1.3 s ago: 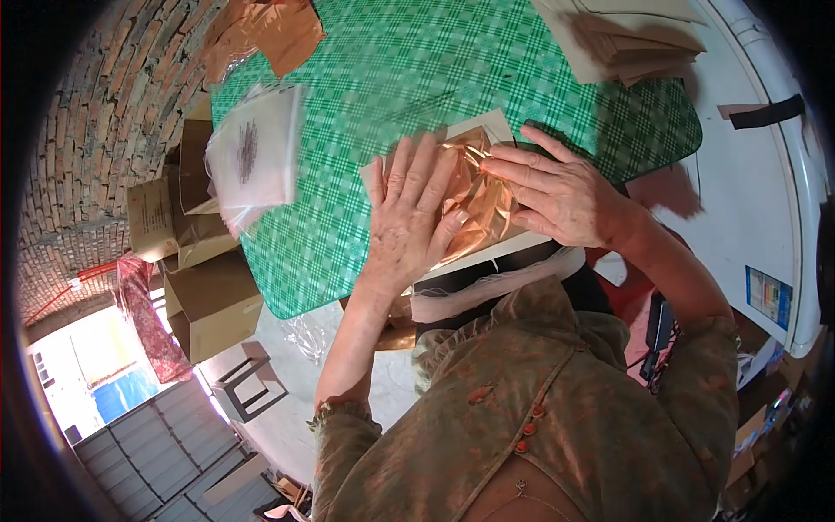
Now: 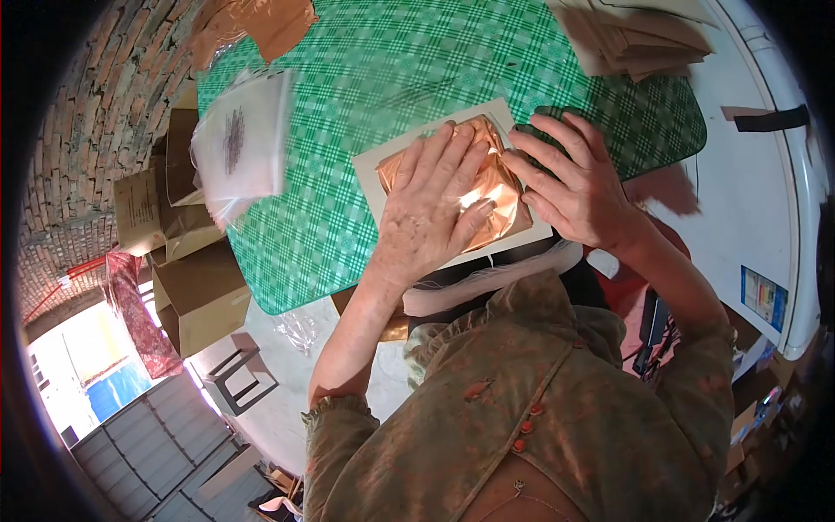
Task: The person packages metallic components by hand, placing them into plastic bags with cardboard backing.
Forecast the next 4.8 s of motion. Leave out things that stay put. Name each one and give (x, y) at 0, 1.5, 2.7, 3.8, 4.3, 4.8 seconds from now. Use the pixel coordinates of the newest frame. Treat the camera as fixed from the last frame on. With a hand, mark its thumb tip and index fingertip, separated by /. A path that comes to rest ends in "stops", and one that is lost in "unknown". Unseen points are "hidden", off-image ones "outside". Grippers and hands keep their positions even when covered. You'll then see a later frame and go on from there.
right hand: (531, 194)/(513, 155) (516, 208)/(503, 166) (541, 244)/(534, 221) (506, 171)/(489, 141) (497, 163)/(476, 128) (496, 164)/(473, 123)

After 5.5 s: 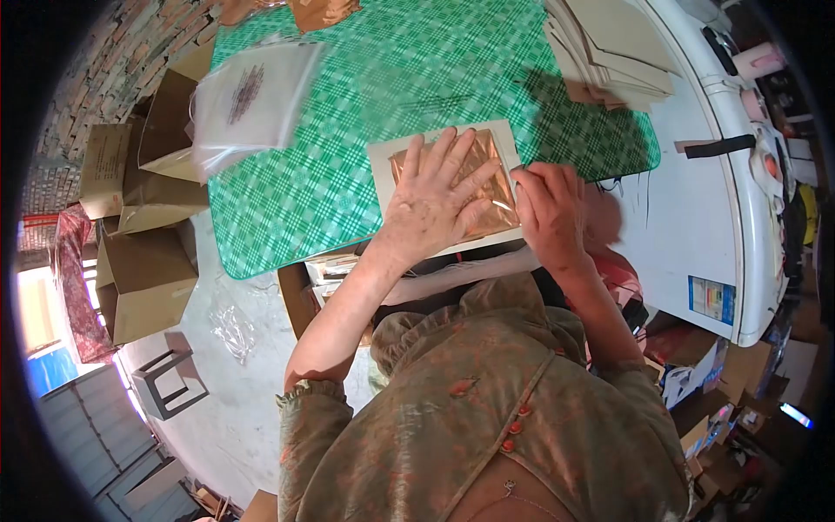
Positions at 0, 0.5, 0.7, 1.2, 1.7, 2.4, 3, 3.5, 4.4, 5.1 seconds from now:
copper foil sheets on cardboard backing in a clear bag: (451, 187) (457, 221) (462, 227) (464, 226) (449, 241) (417, 175) stops
right hand: (521, 191)/(519, 171) (539, 226)/(536, 218) (520, 234)/(512, 224) (527, 215)/(508, 214) (516, 225)/(499, 223) (495, 157)/(499, 128) (409, 199)/(392, 144) (409, 199)/(394, 143) (409, 204)/(390, 146) (412, 206)/(391, 146)

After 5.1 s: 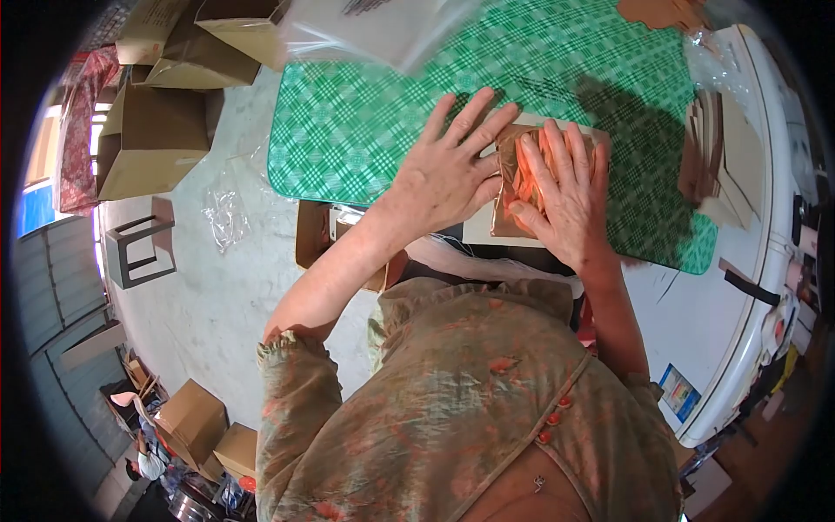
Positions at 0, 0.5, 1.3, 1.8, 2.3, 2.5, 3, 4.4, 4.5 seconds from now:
left hand: (505, 183)/(503, 156) (498, 190)/(483, 169) (489, 187)/(494, 166) (490, 186)/(504, 156) (498, 182)/(505, 158) (504, 182)/(503, 157) (498, 166)/(494, 144) (515, 135)/(516, 114) (516, 137)/(518, 117)
right hand: (512, 205)/(526, 141) (509, 205)/(524, 140) (508, 204)/(528, 138) (491, 237)/(507, 178) (485, 244)/(500, 184) (489, 243)/(499, 185) (485, 245)/(499, 180) (481, 248)/(496, 184) (480, 249)/(496, 187)

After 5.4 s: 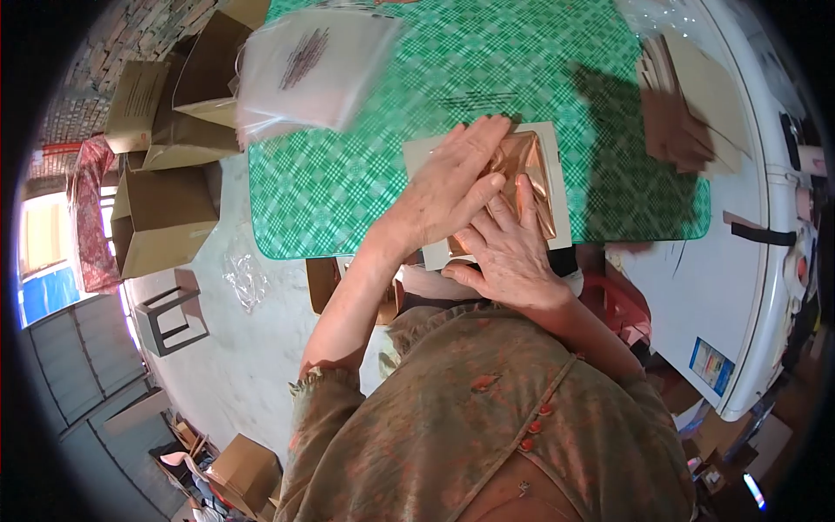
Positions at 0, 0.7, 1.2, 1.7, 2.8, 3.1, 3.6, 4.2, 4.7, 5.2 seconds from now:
copper foil sheets on cardboard backing in a clear bag: (489, 193) (496, 192) (489, 194) (483, 196) (490, 192) (496, 237) (500, 260) (499, 265) (491, 294) (489, 293)
left hand: (500, 178)/(503, 121) (504, 182)/(511, 138) (508, 195)/(512, 140) (503, 191)/(492, 129) (508, 194)/(501, 139) (510, 236)/(510, 180) (511, 257)/(515, 195) (409, 276)/(411, 259) (432, 296)/(438, 274) (433, 303)/(443, 287)
right hand: (446, 271)/(449, 210) (452, 290)/(452, 229) (502, 249)/(513, 189) (502, 203)/(521, 138) (519, 187)/(528, 134) (590, 245)/(598, 220) (547, 285)/(544, 264) (541, 297)/(546, 265) (560, 288)/(544, 292) (555, 284)/(556, 302)

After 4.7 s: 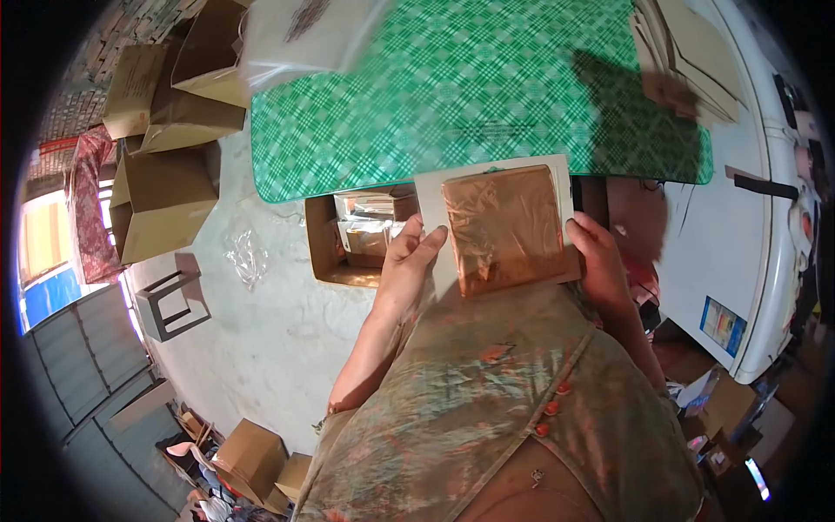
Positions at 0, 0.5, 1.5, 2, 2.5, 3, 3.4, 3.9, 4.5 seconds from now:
copper foil sheets on cardboard backing in a clear bag: (500, 228) (498, 227) (492, 209) (487, 184) (483, 165) (479, 157) (483, 149) (483, 143) (479, 84)
left hand: (438, 232)/(443, 211) (440, 237)/(450, 223) (448, 244)/(449, 222) (430, 241)/(437, 213) (428, 211)/(433, 185) (432, 218)/(426, 182) (440, 222)/(433, 184) (433, 205)/(445, 208) (439, 144)/(443, 159)
right hand: (570, 221)/(553, 227) (564, 218)/(567, 238) (561, 222)/(547, 229) (569, 210)/(545, 198) (560, 194)/(545, 199) (555, 188)/(541, 186) (558, 188)/(540, 186) (555, 185)/(553, 208) (571, 147)/(583, 138)

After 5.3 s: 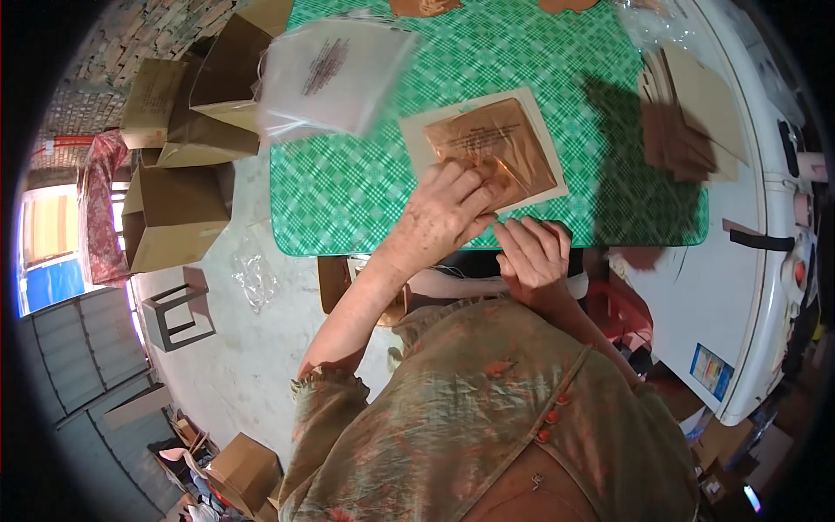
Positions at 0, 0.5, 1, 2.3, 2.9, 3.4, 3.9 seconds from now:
left hand: (485, 225)/(499, 186) (482, 204)/(498, 164) (484, 206)/(495, 172) (512, 170)/(507, 120) (511, 168)/(507, 118) (517, 156)/(513, 108) (516, 160)/(514, 114)
right hand: (503, 255)/(498, 226) (510, 250)/(498, 227) (505, 250)/(500, 227) (506, 245)/(501, 227) (517, 226)/(538, 170) unknown

